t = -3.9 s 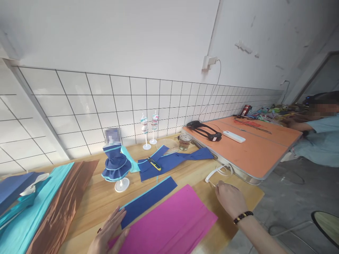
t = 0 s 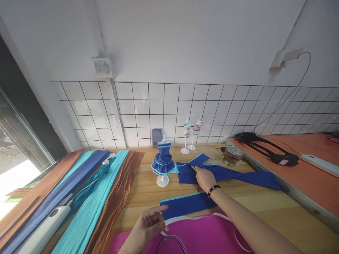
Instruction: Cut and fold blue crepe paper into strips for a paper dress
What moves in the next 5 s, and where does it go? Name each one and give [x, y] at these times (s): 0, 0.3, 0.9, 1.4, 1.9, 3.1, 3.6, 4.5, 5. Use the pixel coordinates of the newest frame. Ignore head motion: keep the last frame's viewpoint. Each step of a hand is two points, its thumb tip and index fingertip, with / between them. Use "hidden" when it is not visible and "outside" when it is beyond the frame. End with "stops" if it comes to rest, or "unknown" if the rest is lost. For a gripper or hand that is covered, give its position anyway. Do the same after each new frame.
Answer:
white double-sided tape roll: [172, 248] outside outside outside outside hidden outside [193, 244] [204, 228]
yellow and black thread snips: [193, 168] [204, 167] [187, 245] [183, 240] [237, 217] [152, 227] [260, 217] [272, 225] [272, 225]
curly white tape backing strip: [217, 214] [218, 216] [222, 219] [222, 216] [220, 212] hidden hidden hidden hidden
left hand: [165, 223]/[168, 208] [168, 225]/[170, 209] [168, 224]/[168, 206] [169, 225]/[167, 202] [167, 219]/[167, 200] [166, 223]/[167, 207] [162, 217]/[163, 201] [158, 227]/[161, 206] [167, 230]/[168, 222]
right hand: [192, 172]/[193, 168] [205, 167]/[202, 169] [184, 229]/outside [180, 223]/[181, 251] [235, 217]/[239, 220] [186, 209]/[188, 203] [262, 222]/[261, 215] [187, 226]/[184, 224] [200, 224]/[198, 225]

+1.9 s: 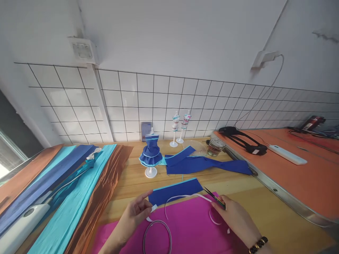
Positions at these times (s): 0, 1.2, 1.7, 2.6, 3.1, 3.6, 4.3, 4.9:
white double-sided tape roll: [157, 238] hidden [157, 244] [176, 224] [187, 211] [196, 205] [188, 207] [180, 202]
yellow and black thread snips: [216, 199] [138, 215] [234, 197] [242, 202] stops
left hand: [154, 206]/[154, 189] [152, 210]/[154, 196] [148, 206]/[150, 191] [144, 214]/[148, 195] [153, 216]/[154, 209] [150, 208]/[153, 201] [152, 205]/[154, 200] [151, 211]/[154, 198]
right hand: [214, 200]/[217, 202] [172, 197]/[174, 191] [235, 202]/[235, 196] [172, 210]/[169, 210] [184, 207]/[181, 209] [198, 217]/[194, 214] [193, 225]/[182, 225] [182, 221]/[173, 220]

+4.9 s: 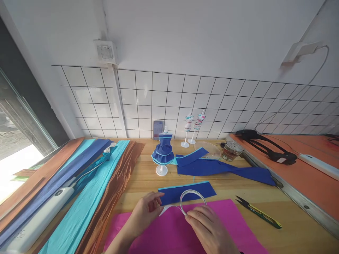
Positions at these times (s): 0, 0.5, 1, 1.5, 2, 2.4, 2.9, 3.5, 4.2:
white double-sided tape roll: [193, 203] [240, 190] [259, 197] stops
yellow and black thread snips: [260, 212] [260, 212] [260, 212] [260, 206] [245, 200] [231, 197] [246, 207] [247, 212] hidden
left hand: [162, 207]/[165, 196] [159, 197]/[159, 192] [161, 202]/[163, 196] [168, 191]/[168, 188] [166, 193]/[167, 191] [170, 191]/[170, 194] [166, 189]/[167, 180] [168, 190]/[169, 192] [171, 187]/[170, 190]
right hand: [195, 222]/[184, 220] [238, 202]/[230, 193] [259, 205]/[249, 197] [267, 223]/[250, 209] [235, 198]/[229, 193] [220, 190]/[215, 192] [247, 215]/[238, 207] [243, 220]/[237, 216] [223, 196]/[213, 189]

